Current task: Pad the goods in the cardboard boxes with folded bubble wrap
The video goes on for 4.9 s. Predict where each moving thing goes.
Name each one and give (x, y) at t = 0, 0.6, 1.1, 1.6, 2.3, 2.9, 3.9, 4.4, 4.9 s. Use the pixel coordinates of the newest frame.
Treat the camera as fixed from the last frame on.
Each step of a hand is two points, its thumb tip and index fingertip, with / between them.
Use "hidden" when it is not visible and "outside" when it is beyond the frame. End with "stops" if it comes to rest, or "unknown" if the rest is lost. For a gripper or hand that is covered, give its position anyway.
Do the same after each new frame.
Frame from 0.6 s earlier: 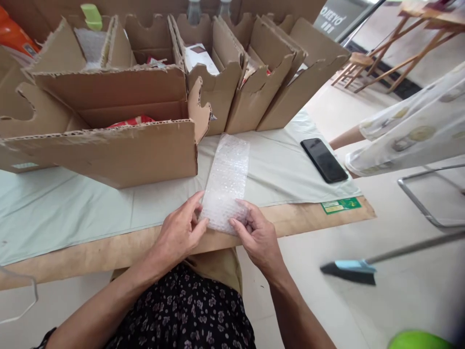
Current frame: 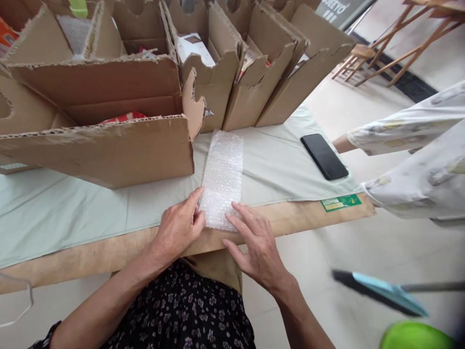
bubble wrap strip: (223, 182) (220, 186) (219, 184) (222, 193) (220, 202) (216, 206) (205, 256) (199, 237) (188, 173)
left hand: (198, 211)/(204, 189) (202, 221)/(210, 213) (203, 212)/(207, 199) (205, 205)/(210, 196) (202, 207)/(206, 194) (201, 204)/(202, 193) (195, 258)/(205, 199) (182, 253)/(209, 228) (154, 219)/(160, 199)
right hand: (230, 234)/(226, 217) (234, 223)/(227, 214) (232, 222)/(223, 215) (232, 225)/(229, 211) (228, 228)/(225, 212) (228, 223)/(224, 208) (207, 251)/(203, 228) (207, 242)/(199, 205) unknown

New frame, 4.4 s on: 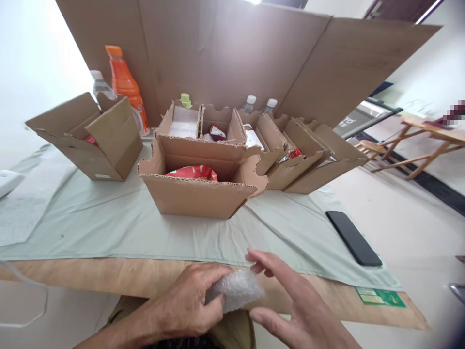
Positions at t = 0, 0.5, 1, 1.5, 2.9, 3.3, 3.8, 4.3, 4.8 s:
bubble wrap strip: (237, 289) (231, 222) (228, 180) (227, 181) (198, 226) stops
cardboard box with red snack bags: (200, 181) (200, 181) (200, 181) (200, 181) (166, 223) (168, 226) (121, 186) (140, 163) (134, 146)
left hand: (220, 301)/(250, 282) (195, 256)/(202, 238) (192, 256)/(203, 242) (176, 240)/(184, 234) (118, 226)/(122, 199) (127, 242)/(117, 216) (99, 211)/(111, 187) unknown

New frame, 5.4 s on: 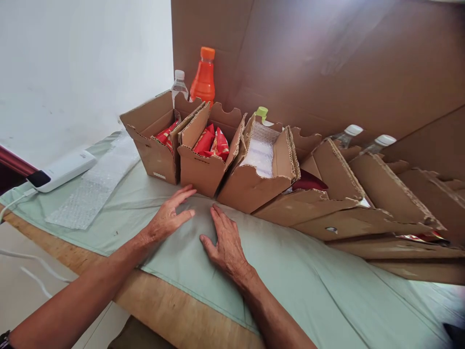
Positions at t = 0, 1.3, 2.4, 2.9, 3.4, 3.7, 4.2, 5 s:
cardboard box with red and white snack packs: (161, 138) (158, 139) (238, 305) (293, 252) (287, 255) stops
bubble wrap sheet: (94, 189) (94, 189) (94, 189) (94, 189) (99, 175) (100, 174) (103, 169) (90, 307)
left hand: (194, 210)/(199, 192) (123, 182)/(119, 171) (134, 263)/(162, 240) (194, 241)/(195, 217) (105, 201)/(103, 192) (91, 198)/(92, 194) (96, 190)/(95, 187) (58, 320)/(59, 306)
right hand: (204, 236)/(207, 208) (156, 151)/(152, 145) (245, 320)/(253, 272) (269, 283)/(275, 271) (268, 277)/(275, 261) (269, 277)/(275, 266) (270, 281)/(275, 271) (307, 345)/(302, 312)

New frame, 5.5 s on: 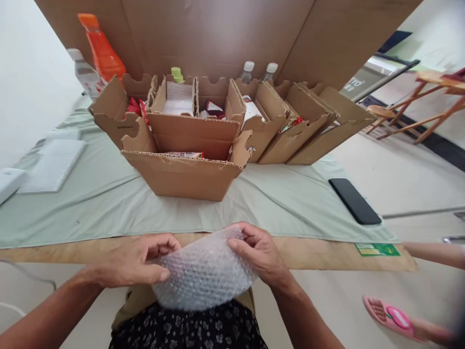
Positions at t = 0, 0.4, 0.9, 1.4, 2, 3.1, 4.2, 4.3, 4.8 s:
bubble wrap sheet: (206, 271) (212, 225) (212, 225) (200, 220) (208, 223) (259, 228) (254, 214) stops
left hand: (172, 271)/(178, 263) (154, 196)/(148, 191) (164, 186)/(156, 177) (173, 226)/(181, 214) (169, 224)/(173, 216) (250, 228)/(271, 228) (245, 237)/(251, 225) (245, 246)/(252, 235) (241, 230)/(246, 224)
right hand: (226, 240)/(222, 236) (240, 200)/(245, 182) (212, 184)/(214, 174) (221, 212)/(213, 206) (263, 218)/(258, 211) (269, 275)/(258, 254) (267, 250)/(260, 243) (269, 249)/(261, 242) (274, 245)/(273, 235)

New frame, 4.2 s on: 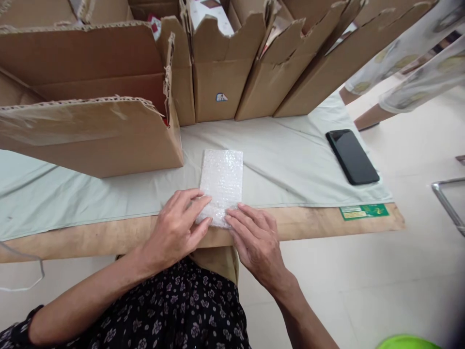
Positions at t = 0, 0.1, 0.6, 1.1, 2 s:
bubble wrap sheet: (222, 186) (221, 186) (220, 187) (222, 196) (205, 220)
left hand: (206, 215)/(213, 201) (206, 224)/(214, 212) (204, 207)/(211, 199) (203, 212)/(213, 206) (208, 223)/(210, 208)
right hand: (235, 225)/(225, 219) (237, 224)/(226, 218) (241, 220)/(237, 211) (240, 219)/(232, 210) (225, 231)/(219, 221)

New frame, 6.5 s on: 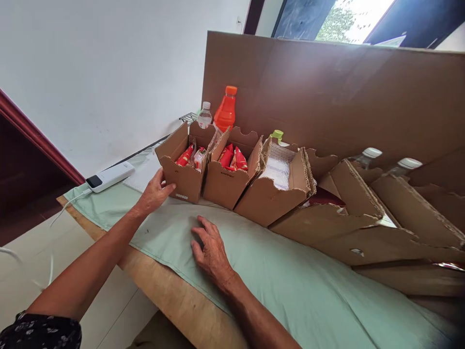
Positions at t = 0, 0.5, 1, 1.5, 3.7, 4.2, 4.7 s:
folded bubble wrap piece: hidden hidden hidden hidden outside outside (307, 337)
left hand: (180, 185)/(176, 169) (179, 185)/(178, 175) (176, 184)/(170, 172) (277, 278)/(278, 267) (277, 282)/(280, 282) outside/(340, 329) (306, 333)/(287, 279)
right hand: (195, 243)/(188, 232) (196, 241)/(189, 233) (187, 244)/(185, 235) outside outside outside outside

